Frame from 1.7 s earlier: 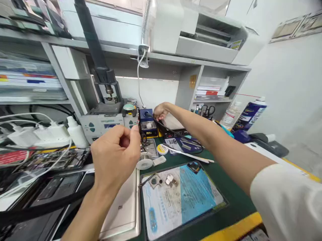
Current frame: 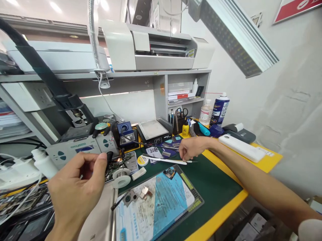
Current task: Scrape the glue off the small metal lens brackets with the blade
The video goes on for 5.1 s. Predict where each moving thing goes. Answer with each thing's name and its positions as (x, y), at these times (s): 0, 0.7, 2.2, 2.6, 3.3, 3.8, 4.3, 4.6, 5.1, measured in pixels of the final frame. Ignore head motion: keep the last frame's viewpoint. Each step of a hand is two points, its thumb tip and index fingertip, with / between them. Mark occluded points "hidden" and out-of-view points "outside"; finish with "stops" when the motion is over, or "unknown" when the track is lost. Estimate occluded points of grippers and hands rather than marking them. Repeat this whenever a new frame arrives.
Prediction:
gold-handled craft knife: (179, 161) (193, 129) (203, 197) (204, 209) (200, 214) (197, 217) (198, 212) (200, 213) (199, 203)
left hand: (103, 156)/(101, 163) (105, 156)/(103, 162) (144, 190)/(136, 171) (142, 240)/(145, 176) (149, 218)/(152, 177) (138, 232)/(150, 179) (135, 234)/(149, 181) (137, 229)/(150, 181) (141, 236)/(151, 183)
right hand: (181, 161)/(181, 158) (187, 139)/(186, 137) (178, 208)/(173, 202) (182, 210)/(178, 208) (181, 213)/(180, 212) (180, 213)/(178, 213) (179, 207)/(175, 211) (180, 210)/(176, 212) (179, 205)/(172, 203)

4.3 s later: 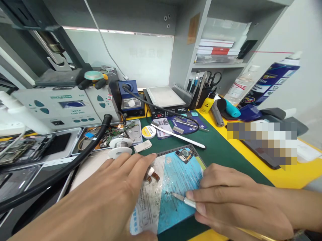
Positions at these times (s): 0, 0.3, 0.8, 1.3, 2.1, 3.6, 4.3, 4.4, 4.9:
gold-handled craft knife: (226, 220) (228, 220) (237, 214) (231, 209) (228, 201) (230, 205) (232, 215) (228, 216) (232, 221)
left hand: (134, 215)/(157, 162) (136, 212)/(159, 162) (141, 220)/(159, 164) (138, 222)/(151, 162) (144, 223)/(156, 163) (139, 223)/(153, 163) (142, 222)/(157, 168) stops
right hand: (200, 208)/(192, 211) (198, 209)/(194, 212) (202, 207)/(193, 206) (201, 203)/(192, 208) (200, 197)/(193, 199) (203, 203)/(198, 206) (200, 208)/(194, 211) (197, 208)/(191, 211) (198, 204)/(193, 208)

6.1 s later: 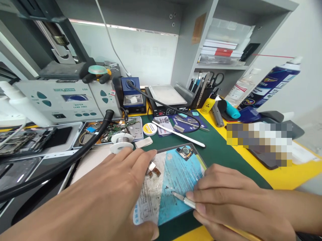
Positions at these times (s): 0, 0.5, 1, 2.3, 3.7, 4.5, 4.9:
gold-handled craft knife: (221, 222) (223, 222) (226, 223) (218, 224) (211, 228) (209, 228) (211, 230)
left hand: (141, 211)/(160, 162) (143, 213)/(159, 162) (141, 215)/(158, 164) (144, 209)/(158, 173) (146, 207)/(167, 166) (149, 211)/(163, 161) (148, 209)/(158, 158)
right hand: (196, 209)/(192, 212) (197, 207)/(192, 210) (196, 202)/(192, 205) (194, 212)/(191, 214) (188, 216)/(186, 217) (188, 207)/(187, 218) (191, 206)/(188, 217)

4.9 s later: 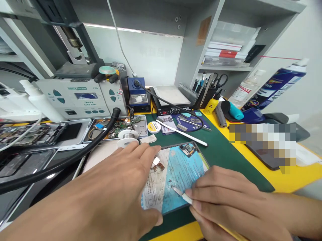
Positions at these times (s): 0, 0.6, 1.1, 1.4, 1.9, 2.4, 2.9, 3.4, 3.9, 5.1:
gold-handled craft knife: (211, 219) (210, 220) (213, 220) (213, 218) (215, 218) (213, 217) (214, 218) (212, 220) (212, 217) (224, 166)
right hand: (193, 198)/(190, 207) (191, 202)/(193, 213) (196, 200)/(193, 215) (196, 198)/(192, 213) (198, 196)/(193, 209) (194, 196)/(191, 210) (197, 194)/(192, 210) (193, 200)/(190, 215) (191, 199)/(189, 210) (194, 171)/(193, 170)

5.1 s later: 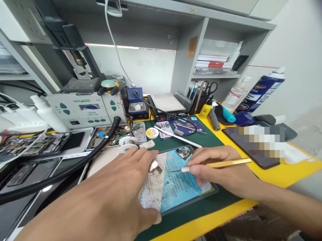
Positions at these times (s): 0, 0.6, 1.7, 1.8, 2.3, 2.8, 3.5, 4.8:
gold-handled craft knife: (214, 165) (202, 150) (194, 155) (194, 155) (192, 154) (192, 153) (190, 154) (191, 159)
left hand: (146, 211)/(153, 158) (152, 205)/(156, 154) (141, 213)/(152, 158) (142, 211)/(153, 159) (139, 207)/(151, 159) (140, 211)/(153, 158) (140, 209)/(152, 157) (139, 206)/(151, 158)
right hand: (188, 172)/(188, 171) (189, 165)/(191, 161) (188, 156)/(191, 159) (188, 156)/(190, 159) (188, 157)/(188, 156) (191, 149)/(196, 152) (190, 150)/(194, 155) (190, 153)/(195, 158)

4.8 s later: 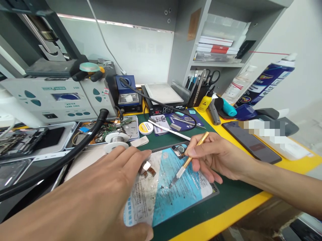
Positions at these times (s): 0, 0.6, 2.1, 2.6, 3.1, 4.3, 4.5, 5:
gold-handled craft knife: (189, 159) (194, 157) (206, 188) (194, 175) (190, 174) (189, 174) (191, 170) (190, 173)
left hand: (129, 212)/(144, 156) (132, 212)/(144, 155) (154, 200)/(159, 156) (141, 209)/(150, 156) unknown
right hand: (189, 152)/(194, 158) (193, 151)/(199, 158) (198, 190)/(191, 176) (201, 178)/(191, 183) (196, 176)/(196, 183) (194, 176)/(194, 183) (195, 173)/(194, 180) (197, 174)/(196, 183)

